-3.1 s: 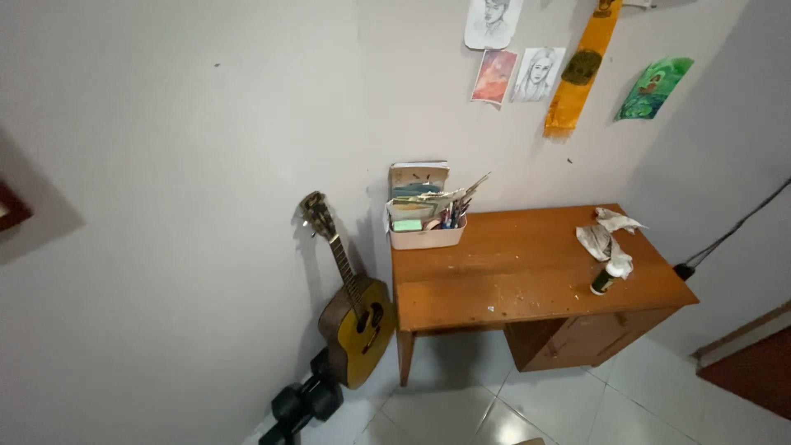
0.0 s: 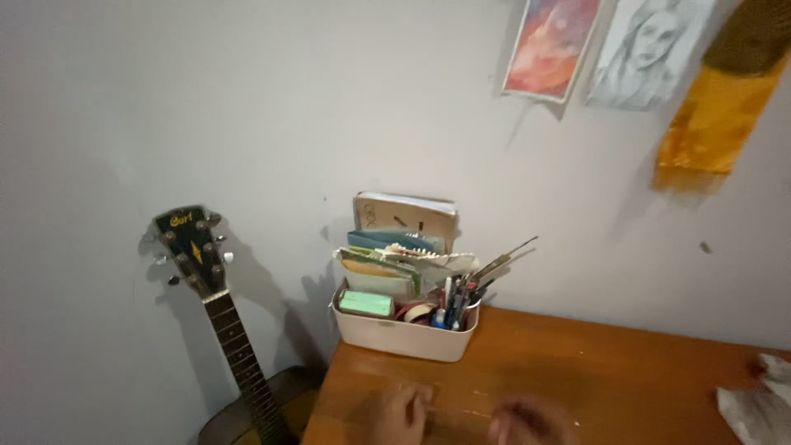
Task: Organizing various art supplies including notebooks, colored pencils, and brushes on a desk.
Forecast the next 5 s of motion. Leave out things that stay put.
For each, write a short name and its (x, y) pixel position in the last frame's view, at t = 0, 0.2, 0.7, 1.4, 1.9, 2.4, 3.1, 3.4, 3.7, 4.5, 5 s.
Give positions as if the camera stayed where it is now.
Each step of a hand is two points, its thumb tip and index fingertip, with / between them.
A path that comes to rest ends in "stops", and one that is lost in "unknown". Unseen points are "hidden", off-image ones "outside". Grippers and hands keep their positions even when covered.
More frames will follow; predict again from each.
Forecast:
black patterned mug of pens: (442, 320) (442, 320) (442, 320) (442, 320) (456, 331) (457, 329) (450, 313) (450, 316) (438, 346) (474, 407) (567, 396)
red polka-dot cup of pencils: (467, 310) (467, 310) (467, 310) (467, 310) (467, 310) (481, 318) (479, 318) (478, 311) (469, 308) (531, 296) (656, 377)
left hand: (413, 398)/(422, 396) (418, 357)/(422, 353) (416, 338)/(410, 328) (434, 317)/(435, 309) (438, 326)/(433, 325) (434, 328)/(432, 329) (430, 295)/(420, 300) (426, 292)/(412, 300) (414, 331)/(403, 339) (452, 387)/(443, 393) (547, 379)/(530, 383)

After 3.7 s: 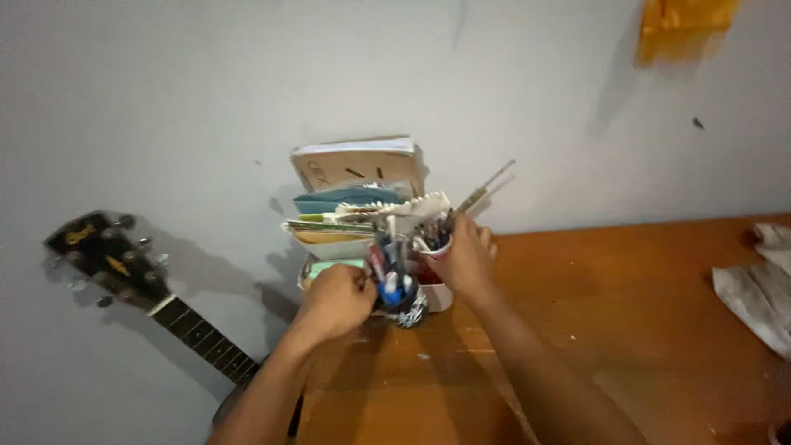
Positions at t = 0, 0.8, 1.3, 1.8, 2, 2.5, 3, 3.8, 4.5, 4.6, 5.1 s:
black patterned mug of pens: (402, 303) (450, 354) (544, 319) (566, 289) (560, 288) (561, 274) stops
red polka-dot cup of pencils: (434, 251) (496, 230) (635, 284) (628, 301) (621, 302) (628, 294) stops
red polka-dot cup of long paintbrushes: hidden (436, 252) (436, 252) (436, 252) (436, 252) (449, 233) (442, 224) (545, 280) (591, 319) (592, 318) (616, 350)
left hand: (374, 292)/(366, 301) (426, 337)/(418, 344) (524, 306)/(508, 312) (547, 273)/(536, 283) (546, 274)/(535, 287) (461, 237)/(458, 228) (438, 237)/(438, 239) (537, 304)/(540, 293) (522, 345)/(529, 319) (493, 341)/(500, 323) (444, 339)/(450, 332)
right hand: (426, 261)/(455, 220) (488, 230)/(534, 177) (614, 287)/(670, 233) (610, 302)/(658, 249) (605, 308)/(657, 253) (612, 327)/(631, 305) (509, 314)/(504, 313) (552, 327)/(575, 290) (569, 335)/(597, 312) (569, 334)/(597, 311) (598, 361)/(643, 351)

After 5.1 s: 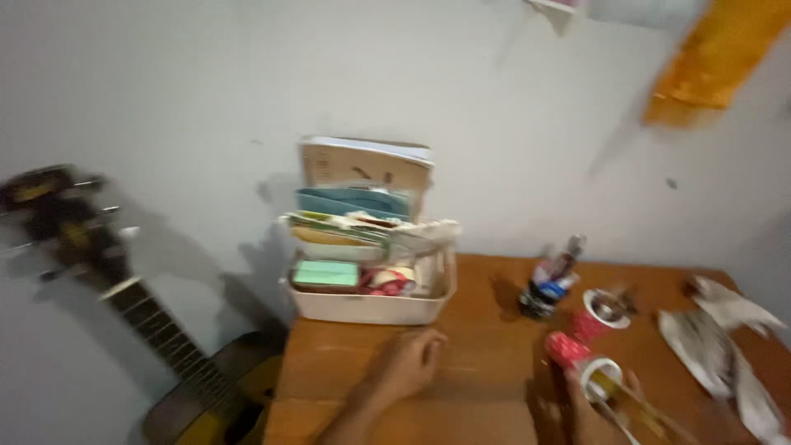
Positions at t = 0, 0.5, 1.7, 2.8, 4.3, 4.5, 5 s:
red polka-dot cup of long paintbrushes: (585, 366) (561, 335) (554, 326) (561, 326) stops
pink measuring tape: (384, 284) (384, 284) (384, 284) (384, 284) (437, 286) (473, 344) (483, 384)
roll of masking tape: (394, 278) (394, 278) (394, 278) (394, 278) (459, 256) (499, 296) (549, 390)
left hand: (437, 347)/(442, 341) (442, 349)/(447, 345) (551, 348)/(525, 318) (530, 360)/(516, 335) (411, 348)/(417, 343) (418, 353)/(426, 339) (451, 378)/(459, 357)
right hand: (569, 375)/(609, 369) (559, 346)/(581, 325) (550, 342)/(567, 307) (573, 357)/(614, 331) (468, 251)/(478, 262) (511, 289)/(512, 299) (556, 384)/(562, 401)

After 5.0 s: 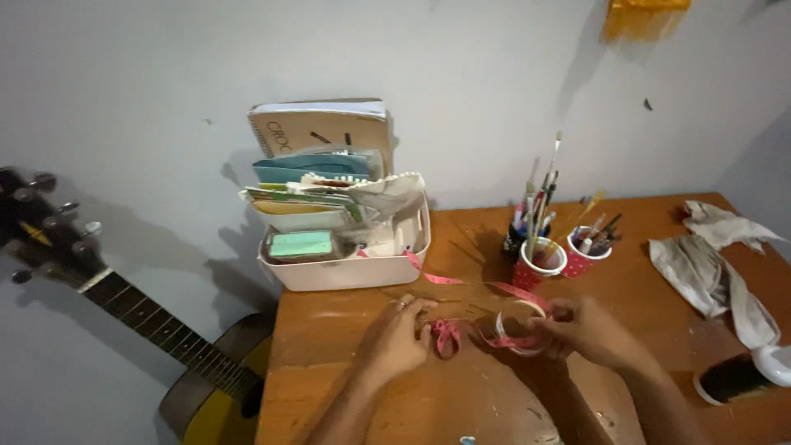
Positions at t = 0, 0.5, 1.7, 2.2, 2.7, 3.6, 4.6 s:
pink measuring tape: (461, 329) (470, 324) (476, 333) (483, 312) (462, 324) (434, 333) (439, 337)
roll of masking tape: (524, 325) (552, 325) (578, 313) stops
left hand: (426, 327)/(433, 307) (437, 335)/(435, 318) (436, 343)/(432, 326) (424, 339)/(425, 324) (415, 338)/(414, 336) (419, 351)/(424, 346) (421, 342)/(432, 343)
right hand: (531, 319)/(540, 333) (557, 322)/(562, 323) (491, 268)/(484, 257) (457, 324)/(456, 310) (446, 346)/(445, 334) (414, 342)/(412, 328) (425, 356)/(408, 329)

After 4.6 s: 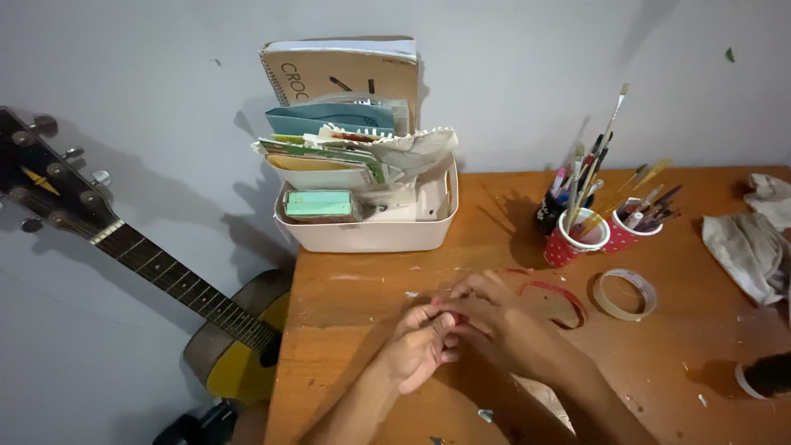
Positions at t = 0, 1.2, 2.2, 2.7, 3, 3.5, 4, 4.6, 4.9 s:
pink measuring tape: (470, 313) (459, 296) (467, 303) (474, 295) (449, 311) (447, 306) (535, 264) (581, 205) (596, 192)
left hand: (448, 316)/(460, 317) (380, 315)/(385, 302) (496, 277)/(499, 275) (481, 295)/(485, 281) (405, 413)/(412, 334) (431, 326)/(438, 288) (496, 237)/(511, 255) (538, 156)/(559, 176) (587, 191)/(594, 178)
right hand: (455, 333)/(438, 303) (628, 193)/(633, 170) (515, 298)/(504, 261) (500, 290)/(502, 263) (543, 289)/(551, 270) (463, 311)/(462, 305) (530, 288)/(541, 273) (582, 225)/(588, 214) (591, 210)/(598, 195)

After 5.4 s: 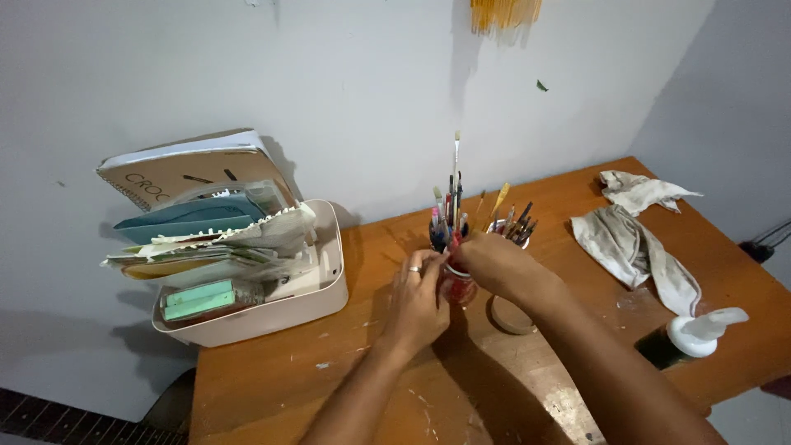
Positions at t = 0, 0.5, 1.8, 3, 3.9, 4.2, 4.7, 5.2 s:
red polka-dot cup of long paintbrushes: (459, 284) (452, 285) (455, 286) (448, 272) stops
pink measuring tape: (455, 251) (451, 265) (456, 266) (463, 259) (470, 257) stops
mint green pack of sticky notes: (199, 300) (199, 300) (199, 300) (199, 300) (195, 302) (205, 295) (262, 244) (356, 322)
left hand: (445, 287)/(444, 253) (447, 290)/(446, 271) (440, 298)/(442, 292) (413, 304)/(401, 279) (209, 363)/(210, 357) (140, 356)/(117, 345) (188, 345)/(200, 338) (313, 356)/(304, 310)
right hand: (461, 263)/(458, 266) (458, 267)/(455, 265) (469, 268)/(458, 252) (453, 266)/(454, 264) (205, 311)/(195, 268) (216, 311)/(209, 276) (274, 235)/(273, 223) (386, 289)/(360, 294)

